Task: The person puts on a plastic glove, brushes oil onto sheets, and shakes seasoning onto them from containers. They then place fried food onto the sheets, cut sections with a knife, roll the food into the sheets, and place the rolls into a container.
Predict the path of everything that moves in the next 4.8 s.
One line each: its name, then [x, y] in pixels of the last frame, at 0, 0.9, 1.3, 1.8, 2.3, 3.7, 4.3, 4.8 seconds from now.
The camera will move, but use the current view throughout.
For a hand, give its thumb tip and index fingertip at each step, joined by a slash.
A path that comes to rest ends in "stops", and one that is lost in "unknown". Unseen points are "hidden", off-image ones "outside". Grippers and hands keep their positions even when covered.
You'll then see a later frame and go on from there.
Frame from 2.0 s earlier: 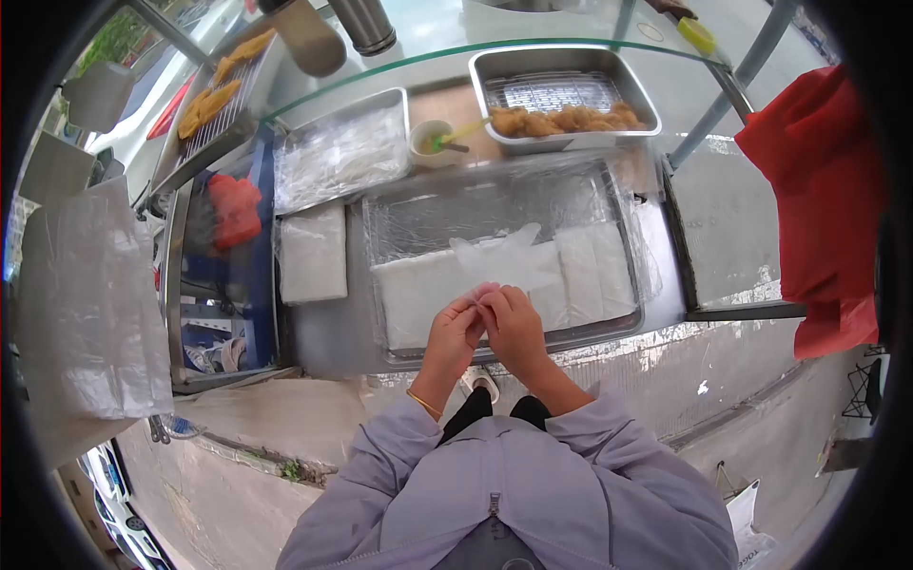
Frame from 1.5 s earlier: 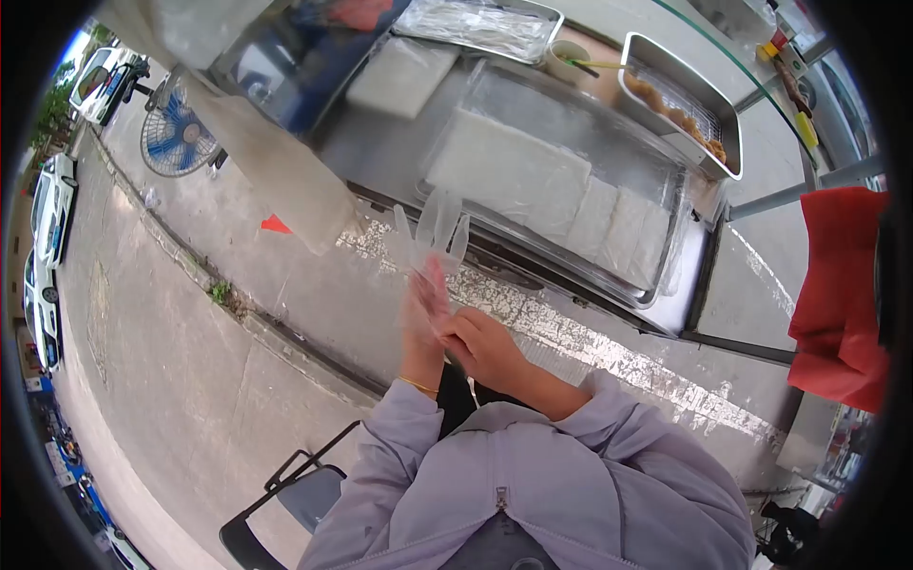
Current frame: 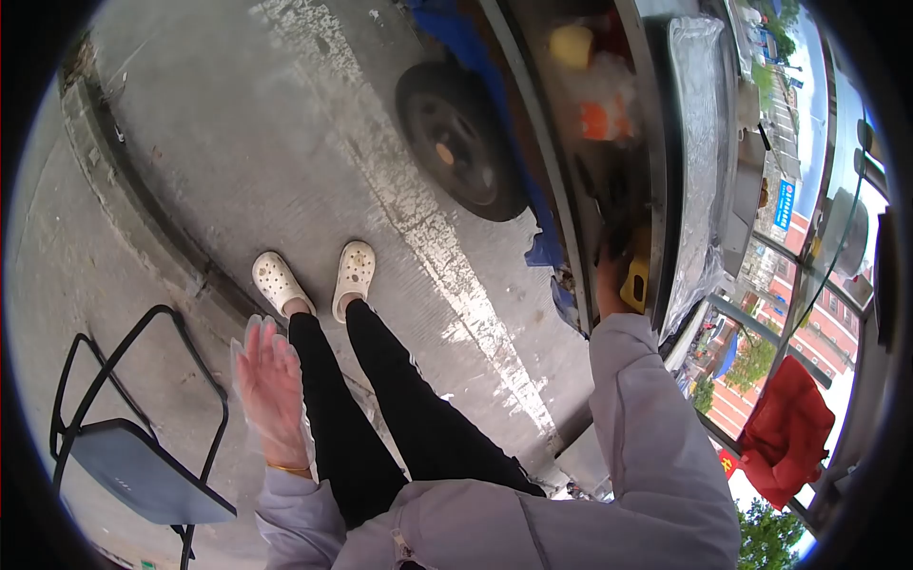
round clear plastic container: [842, 235] [842, 235] [842, 235] [842, 235] [842, 235] outside stops
small clear plastic bag: hidden hidden [868, 260] [868, 260] [868, 270] [820, 175] stops
left hand: [233, 354]/[254, 322] [118, 354]/[178, 239] unknown
right hand: [607, 236]/[631, 235] [375, 460]/[332, 418] [624, 569]/[548, 563] [844, 283]/[842, 273] [866, 296]/[866, 292] [846, 259]/[845, 262] [810, 307]/[810, 308] [836, 313]/[836, 310]

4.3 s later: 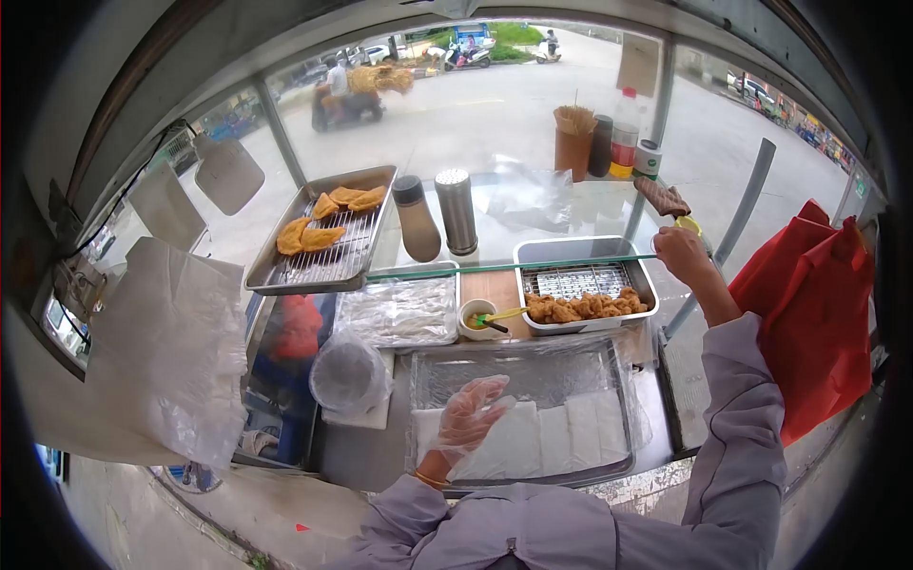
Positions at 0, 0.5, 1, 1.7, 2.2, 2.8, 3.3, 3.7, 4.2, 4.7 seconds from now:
sheet of clear plastic wrap: [522, 410] [522, 410] [522, 410] [522, 410] [518, 419] [578, 460] [523, 504] [519, 501] [517, 498] [511, 499]
left hand: [504, 406]/[502, 382] [556, 442]/[556, 415] [520, 470]/[553, 427] [441, 437]/[460, 422] [483, 451]/[490, 446] [527, 452]/[536, 434] [395, 497]/[387, 497] [391, 487]/[385, 484] [390, 482]/[388, 476] [389, 484]/[378, 466]
right hand: [663, 250]/[665, 249] [556, 431]/[558, 424] [516, 442]/[521, 435] [666, 520]/[643, 546] [616, 351]/[617, 335] [677, 435]/[669, 431] [645, 462]/[650, 460] [644, 434]/[643, 433] [643, 410]/[646, 396] [479, 299]/[485, 298]

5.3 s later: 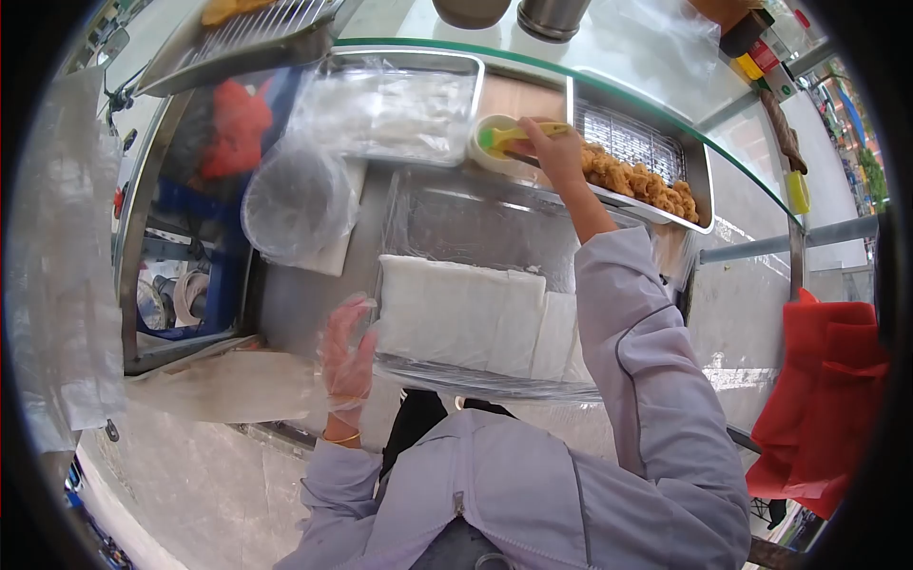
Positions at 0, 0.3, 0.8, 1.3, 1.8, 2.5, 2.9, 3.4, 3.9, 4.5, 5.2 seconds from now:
yellow and green basting brush: [519, 134] [551, 142] [524, 329] [560, 345] [604, 347] [652, 335] [653, 331] [541, 309] [471, 327] [423, 321] [518, 148]
left hand: [376, 330]/[368, 308] [439, 356]/[453, 351] [434, 365]/[448, 367] [466, 371]/[476, 373] [486, 371]/[494, 371] [496, 369]/[503, 368] [489, 368]/[497, 368] [443, 365]/[453, 362] [402, 357]/[416, 354] [360, 353]/[380, 346] [374, 168]/[386, 173]
right hand: [522, 120]/[520, 121] [580, 144]/[570, 145] [558, 309]/[545, 310] [585, 337]/[573, 336] [628, 341]/[619, 340] [663, 343]/[663, 337] [673, 322]/[664, 322] [558, 306]/[551, 300] [481, 323]/[473, 320] [423, 334]/[421, 327] [531, 134]/[553, 123]

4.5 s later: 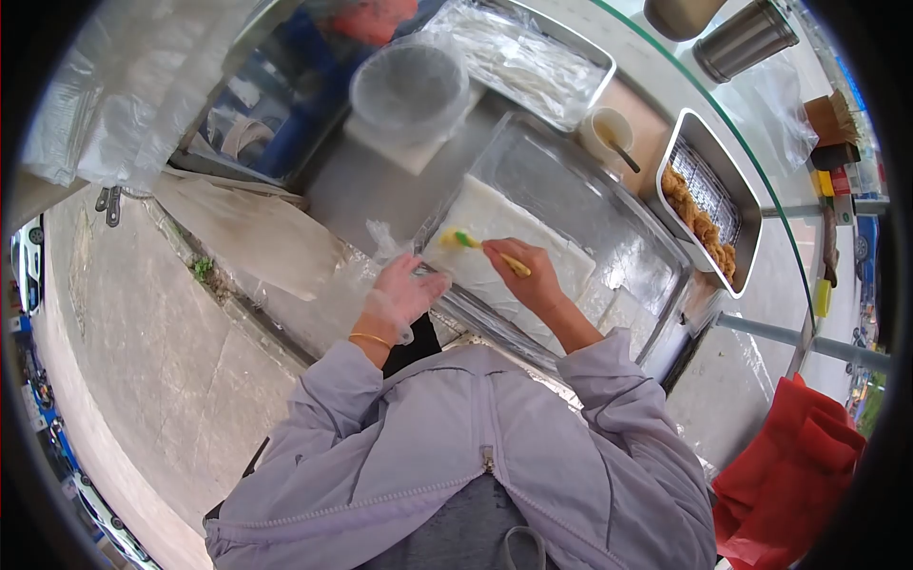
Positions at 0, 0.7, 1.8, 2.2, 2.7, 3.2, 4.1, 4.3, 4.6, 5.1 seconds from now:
yellow and green basting brush: [485, 248] [626, 144] [619, 155] stops
seasoning bottle with black cap: [682, 14] [682, 14] [749, 424] [741, 400] [732, 411] [718, 416] [629, 348] [598, 342] [600, 349] [543, 293]
left hand: [405, 255]/[421, 258] [586, 78]/[589, 88] [515, 300]/[512, 266] [515, 289]/[509, 273] [486, 284]/[480, 279] [464, 277]/[461, 275] [406, 286]/[408, 286] [407, 285]/[412, 286] [419, 268]/[422, 270] [413, 263]/[418, 264]
right hand: [490, 255]/[489, 248] [648, 137]/[661, 140] [670, 374]/[694, 369] [682, 338]/[702, 345] [658, 343]/[680, 341] [638, 345]/[666, 334] [595, 282]/[624, 268] [575, 279]/[600, 262] [547, 277]/[578, 252] [486, 254]/[514, 220]

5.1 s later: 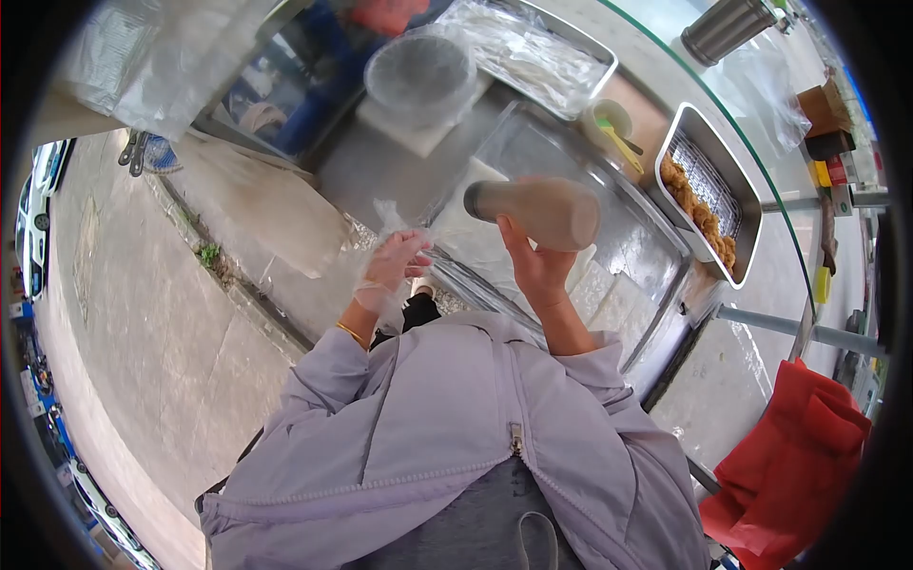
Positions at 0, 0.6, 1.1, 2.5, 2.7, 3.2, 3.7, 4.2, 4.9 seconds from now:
seasoning bottle with black cap: [535, 208] [538, 148] [595, 191] [642, 296] [637, 259] [667, 351] [633, 317] outside outside
stainless steel shaker: [728, 27] [728, 27] [728, 27] [728, 27] [728, 27] [728, 27] [728, 27] [728, 27] [775, 131]
left hand: [418, 235]/[423, 239] [411, 226]/[416, 233] [421, 234]/[425, 237] [509, 268]/[506, 271] [520, 282]/[517, 281] [533, 259]/[527, 261] [631, 310]/[632, 291] unknown
right hand: [488, 217]/[515, 187] [508, 149]/[539, 134] [562, 190]/[595, 173] [678, 317]/[701, 312] [675, 302]/[697, 296] [689, 354]/[710, 357] [680, 342]/[674, 328] [620, 341]/[615, 330] [630, 331]/[623, 315]

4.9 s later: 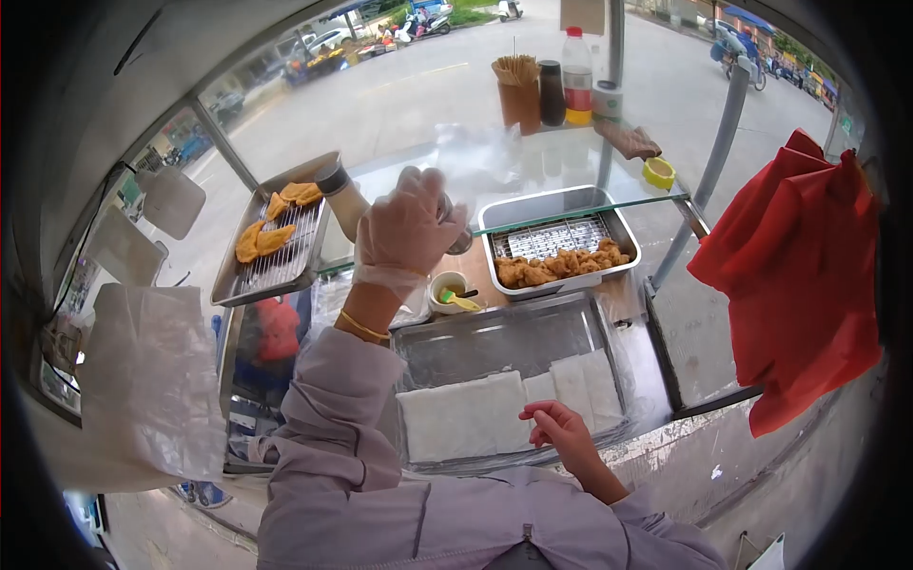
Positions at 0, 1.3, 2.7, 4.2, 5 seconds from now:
stainless steel shaker: [451, 228] [593, 375] [460, 389] [356, 302] [360, 197]
small black-handled knife: [468, 294] [468, 294] [468, 294] [468, 294] [607, 377]
piece of fried food: hidden hidden hidden [508, 272] [545, 268]
left hand: [457, 207]/[433, 189] [447, 427]/[452, 421] [394, 443]/[400, 441] [337, 271]/[330, 241] [550, 265]/[554, 260]
right hand: [540, 412]/[530, 407] [562, 377]/[574, 363] [429, 411]/[432, 393] [494, 293]/[496, 297] [620, 377]/[626, 370]

